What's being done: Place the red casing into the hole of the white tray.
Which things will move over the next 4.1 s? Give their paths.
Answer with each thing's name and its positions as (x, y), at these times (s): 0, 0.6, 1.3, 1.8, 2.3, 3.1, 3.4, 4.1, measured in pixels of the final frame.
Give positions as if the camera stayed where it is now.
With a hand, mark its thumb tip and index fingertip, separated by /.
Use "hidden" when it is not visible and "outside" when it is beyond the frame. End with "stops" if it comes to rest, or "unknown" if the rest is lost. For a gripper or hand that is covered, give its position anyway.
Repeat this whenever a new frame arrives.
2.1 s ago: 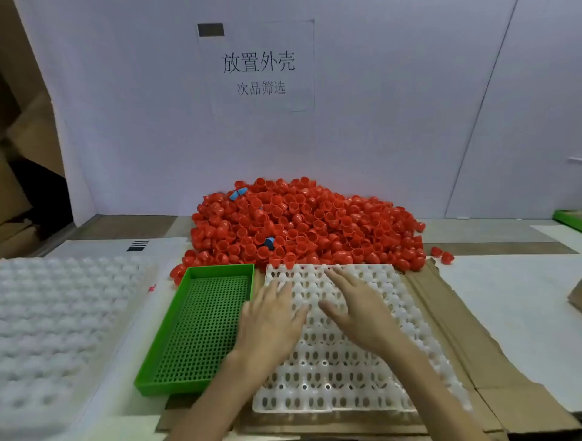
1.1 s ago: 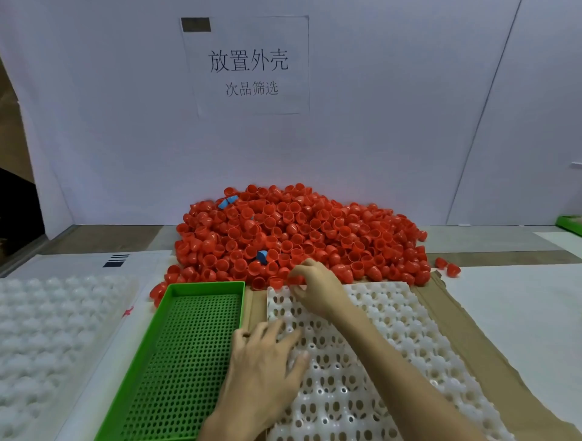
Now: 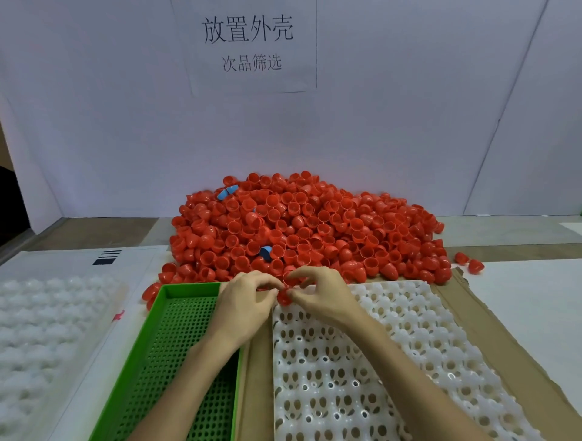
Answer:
red hinged casing: (285, 292) (281, 292) (294, 257) (288, 293) (288, 295) stops
red hinged casing: hidden hidden hidden hidden hidden (330, 236) (325, 226) (307, 256)
left hand: (279, 287)/(286, 284) (277, 295)/(279, 275) (279, 261)/(286, 244) (276, 295)/(282, 276) (284, 290)/(283, 272) (340, 239)/(337, 237) (326, 235)/(332, 230) (307, 264)/(310, 251)
right hand: (286, 288)/(282, 275) (279, 292)/(280, 286) (292, 261)/(279, 260) (290, 293)/(283, 290) (292, 280)/(288, 279) (367, 252)/(359, 253) (380, 231)/(372, 229) (310, 258)/(310, 246)

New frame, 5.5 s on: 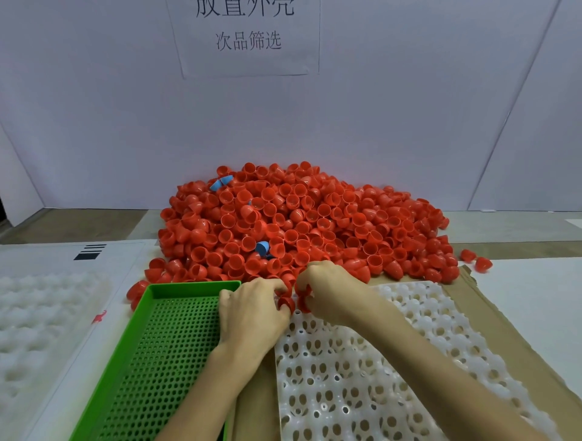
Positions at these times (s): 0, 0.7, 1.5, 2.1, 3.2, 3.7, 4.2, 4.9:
red hinged casing: (304, 298) (296, 286) (311, 297) stops
red half casing: hidden hidden hidden (269, 277) (277, 239) (182, 331) (173, 330) (173, 330)
left hand: (291, 296)/(287, 278) (279, 296)/(279, 278) (269, 285)/(281, 275) (262, 285)/(274, 272) (280, 243)/(285, 228) (225, 332)/(206, 288) (228, 404)/(225, 342) (308, 259)/(302, 247)
right hand: (306, 291)/(299, 292) (280, 287)/(276, 287) (292, 271)/(287, 272) (355, 265)/(351, 269) (335, 253)/(325, 253) (371, 243)/(363, 242) (353, 255)/(346, 254) (358, 261)/(349, 261)

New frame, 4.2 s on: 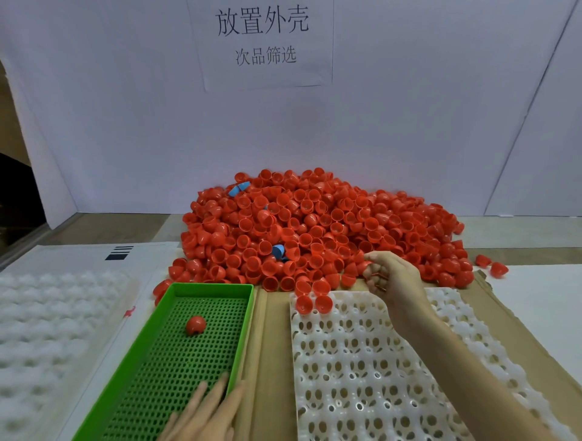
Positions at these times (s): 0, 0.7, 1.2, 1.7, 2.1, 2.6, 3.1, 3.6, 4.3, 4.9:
red hinged casing: hidden (320, 254) (338, 222) (355, 245) (365, 260) (343, 297) stops
red hinged casing: hidden hidden hidden hidden hidden hidden hidden (322, 250) (347, 252) (341, 254)
left hand: (247, 395)/(244, 338) (322, 262)/(316, 250) (321, 211)/(336, 208) (347, 252)/(342, 252) (315, 268)/(320, 260) (337, 296)/(317, 260) (323, 264)/(325, 253) (326, 245)/(327, 245) (327, 251)/(343, 255) (336, 257)/(326, 237)
right hand: (366, 258)/(359, 257) (371, 264)/(361, 264) (374, 251)/(363, 248) (359, 248)/(367, 238) (360, 253)/(355, 245) (341, 297)/(338, 293) (373, 252)/(366, 259) (394, 259)/(386, 265) (374, 249)/(365, 239) (347, 271)/(347, 266)

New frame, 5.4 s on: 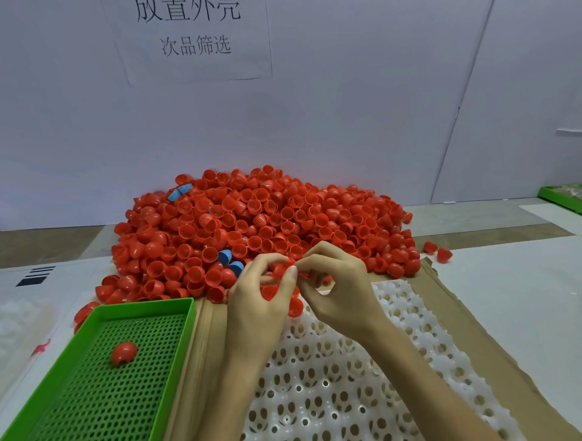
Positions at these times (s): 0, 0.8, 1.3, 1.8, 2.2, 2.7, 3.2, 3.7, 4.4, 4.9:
red hinged casing: (289, 272) (314, 285) (311, 298) (313, 295) (313, 299) (312, 295) (312, 296) (319, 288) (313, 297) (313, 296)
left hand: (293, 266)/(293, 258) (317, 277)/(318, 276) (316, 294)/(312, 286) (319, 291)/(314, 286) (323, 287)/(313, 283) (320, 283)/(313, 282) (322, 283)/(314, 279) (277, 274)/(281, 268) (262, 281)/(271, 273) (217, 285)/(237, 274)
right hand: (296, 275)/(291, 270) (372, 246)/(358, 246) (381, 244)/(367, 244) (342, 257)/(339, 255) (343, 247)/(335, 252) (324, 275)/(311, 269) (315, 284)/(306, 275) (326, 276)/(313, 274) (312, 297)/(302, 290) (312, 299)/(302, 291)

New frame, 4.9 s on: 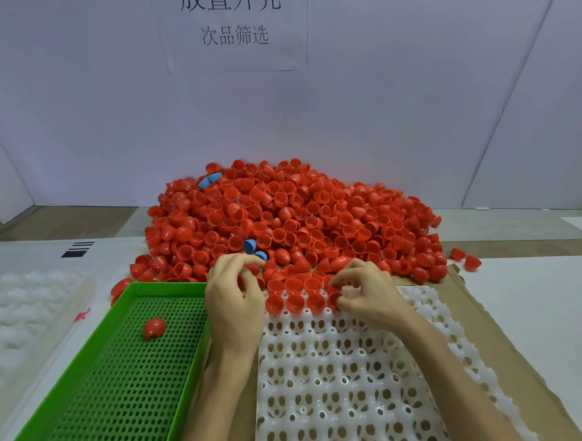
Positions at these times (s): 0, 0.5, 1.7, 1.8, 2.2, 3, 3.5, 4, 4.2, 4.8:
white perforated tray: (363, 361) (363, 361) (363, 361) (363, 361) (363, 361) (363, 361) (363, 361) (363, 361) (330, 368) (297, 366)
red half casing: hidden hidden (342, 248) (335, 251) (314, 254) (275, 253) (202, 281) (124, 311) stops
left hand: (243, 273)/(263, 264) (255, 273)/(274, 269) (262, 276)/(281, 273) (263, 277)/(281, 274) (285, 269)/(288, 250) (273, 253)/(280, 255) (173, 271)/(186, 266) (239, 348)/(246, 311) (195, 368)/(217, 306) (191, 349)/(193, 305)
right hand: (333, 296)/(324, 286) (331, 296)/(324, 288) (337, 251)/(330, 241) (331, 256)/(328, 246) (312, 259)/(308, 259) (340, 246)/(335, 227) (360, 263)/(347, 261) (349, 270)/(334, 269) (327, 268)/(312, 269) (317, 266)/(317, 267)

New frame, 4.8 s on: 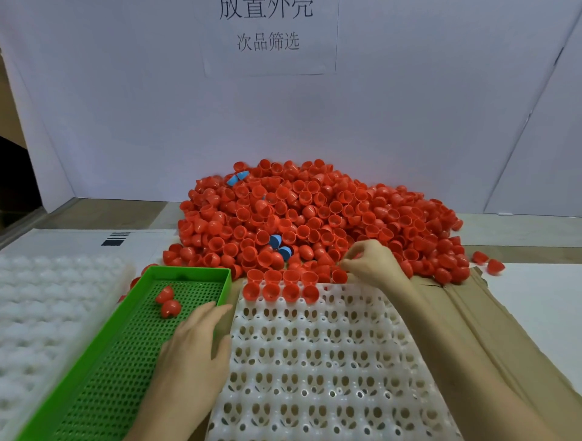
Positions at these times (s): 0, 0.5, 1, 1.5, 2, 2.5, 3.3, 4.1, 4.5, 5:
white perforated tray: (323, 355) (332, 346) (332, 346) (332, 346) (332, 346) (332, 346) (336, 348) (327, 347) (334, 345) (334, 345)
red hinged casing: (344, 266) (347, 250) (312, 264) (304, 269) (320, 265) (336, 282) (334, 282) (334, 282) hidden hidden
red hinged casing: hidden hidden hidden hidden hidden hidden (376, 243) (371, 255) (370, 270) (366, 274)
left hand: (227, 331)/(228, 291) (310, 303)/(314, 280) (300, 271)/(304, 254) (293, 265)/(289, 261) (314, 290)/(310, 277) (318, 310)/(306, 266) (321, 316)/(312, 275) (313, 319)/(298, 262) (367, 260)/(354, 241) (363, 280)/(364, 255)
right hand: (341, 262)/(341, 263) (343, 246)/(344, 246) (318, 274)/(323, 257) (306, 274)/(317, 268) (318, 269)/(313, 261) (337, 280)/(331, 277) (372, 240)/(366, 241) (373, 263)/(374, 261) (378, 272)/(373, 265) (376, 271)/(373, 260)

